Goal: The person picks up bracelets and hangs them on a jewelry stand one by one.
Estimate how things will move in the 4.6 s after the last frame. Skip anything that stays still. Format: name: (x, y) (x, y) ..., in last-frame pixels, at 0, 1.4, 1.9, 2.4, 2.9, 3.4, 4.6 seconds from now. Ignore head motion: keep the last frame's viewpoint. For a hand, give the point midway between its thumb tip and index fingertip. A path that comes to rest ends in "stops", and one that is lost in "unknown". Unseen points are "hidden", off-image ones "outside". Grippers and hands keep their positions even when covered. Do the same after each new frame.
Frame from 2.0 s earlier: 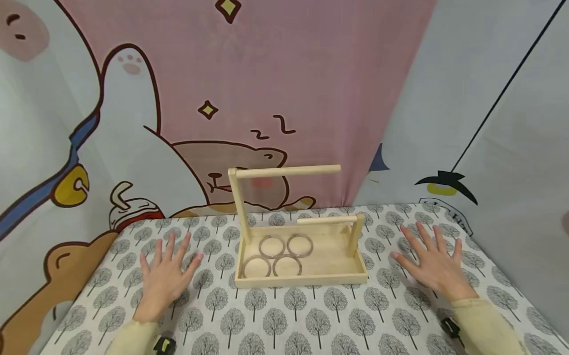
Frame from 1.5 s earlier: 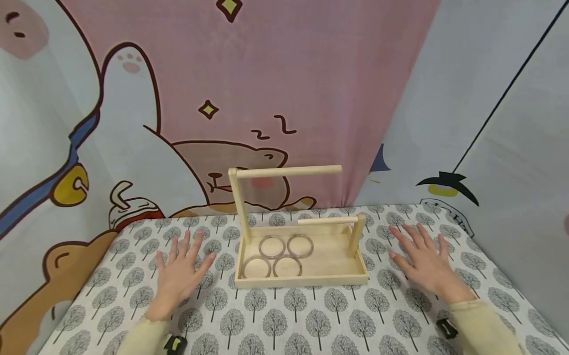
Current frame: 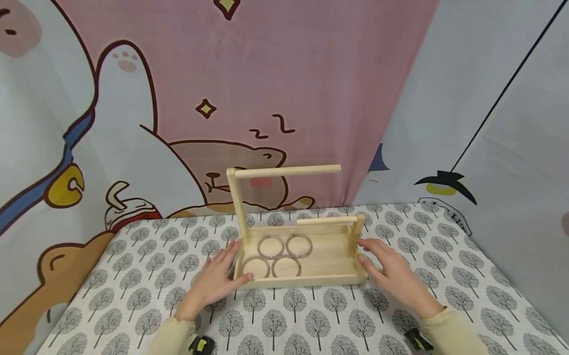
right hand: (365, 250) (310, 256) (303, 260) (296, 263) (294, 263) (286, 262) (287, 262)

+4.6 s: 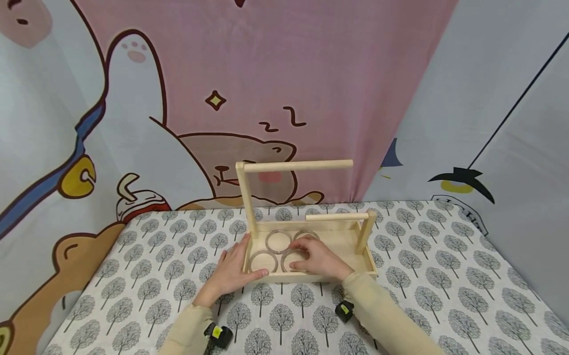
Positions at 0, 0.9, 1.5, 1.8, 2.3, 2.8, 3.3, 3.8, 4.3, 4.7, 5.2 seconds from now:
translucent pink bangle: (294, 262) (297, 260) (294, 260) (294, 260) (292, 259) (293, 259) (297, 253) (292, 254) (288, 257) (284, 257) (294, 248)
right hand: (295, 258) (308, 261) (304, 261) (302, 260) (299, 259) (300, 261) (301, 256) (296, 256) (291, 259) (288, 259) (298, 249)

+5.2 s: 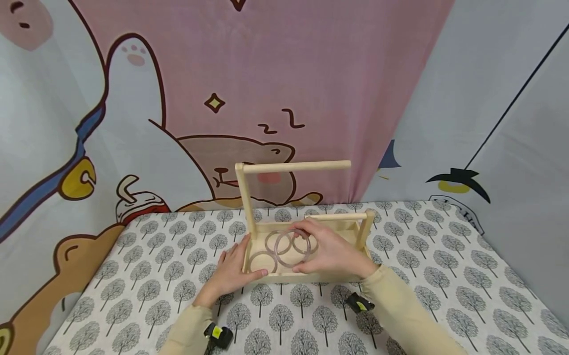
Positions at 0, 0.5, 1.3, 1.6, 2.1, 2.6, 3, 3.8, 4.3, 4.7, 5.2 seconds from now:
translucent pink bangle: (293, 248) (320, 228) (348, 194) (351, 179) (350, 171) (345, 167) (335, 167) (313, 168) (291, 172) (277, 175) (270, 178)
right hand: (297, 249) (324, 230) (354, 193) (358, 180) (357, 171) (349, 167) (339, 168) (312, 170) (292, 173) (278, 175) (272, 178)

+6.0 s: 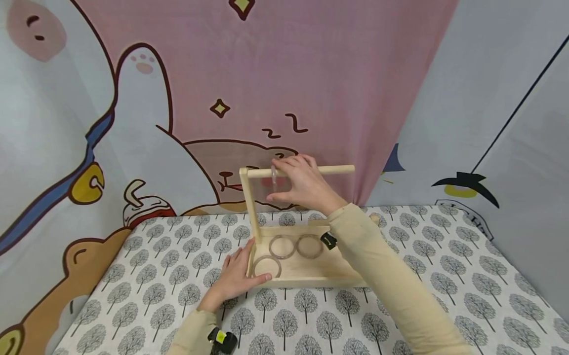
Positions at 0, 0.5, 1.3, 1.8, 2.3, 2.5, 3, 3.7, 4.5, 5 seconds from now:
right hand: (276, 180) (277, 177) (286, 177) (291, 192) (290, 217) (288, 223) (283, 239) (290, 245) (307, 242) (310, 245)

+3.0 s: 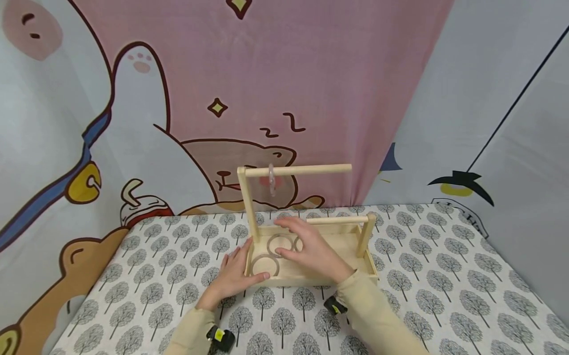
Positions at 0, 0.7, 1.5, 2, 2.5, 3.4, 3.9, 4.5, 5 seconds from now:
translucent pink bangle: (306, 246) (306, 246) (306, 246) (306, 246) (306, 246) (301, 260) (301, 261) (301, 257) (294, 255)
right hand: (281, 237) (287, 244) (305, 241) (308, 244) (309, 245) (301, 260) (300, 262) (299, 258) (294, 255)

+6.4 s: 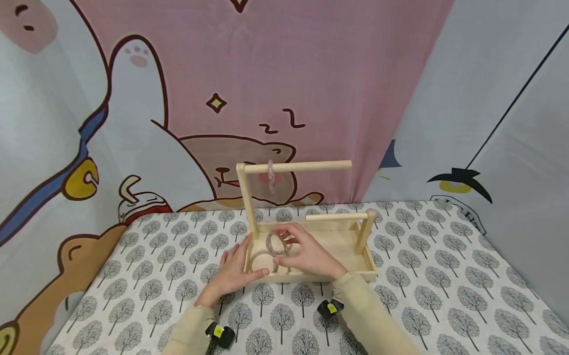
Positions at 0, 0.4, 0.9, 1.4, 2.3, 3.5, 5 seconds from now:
translucent pink bangle: (277, 245) (275, 243) (278, 230) (291, 216) (323, 198) (356, 174) (332, 165)
right hand: (278, 246) (276, 243) (278, 229) (294, 216) (327, 199) (362, 169) (337, 163)

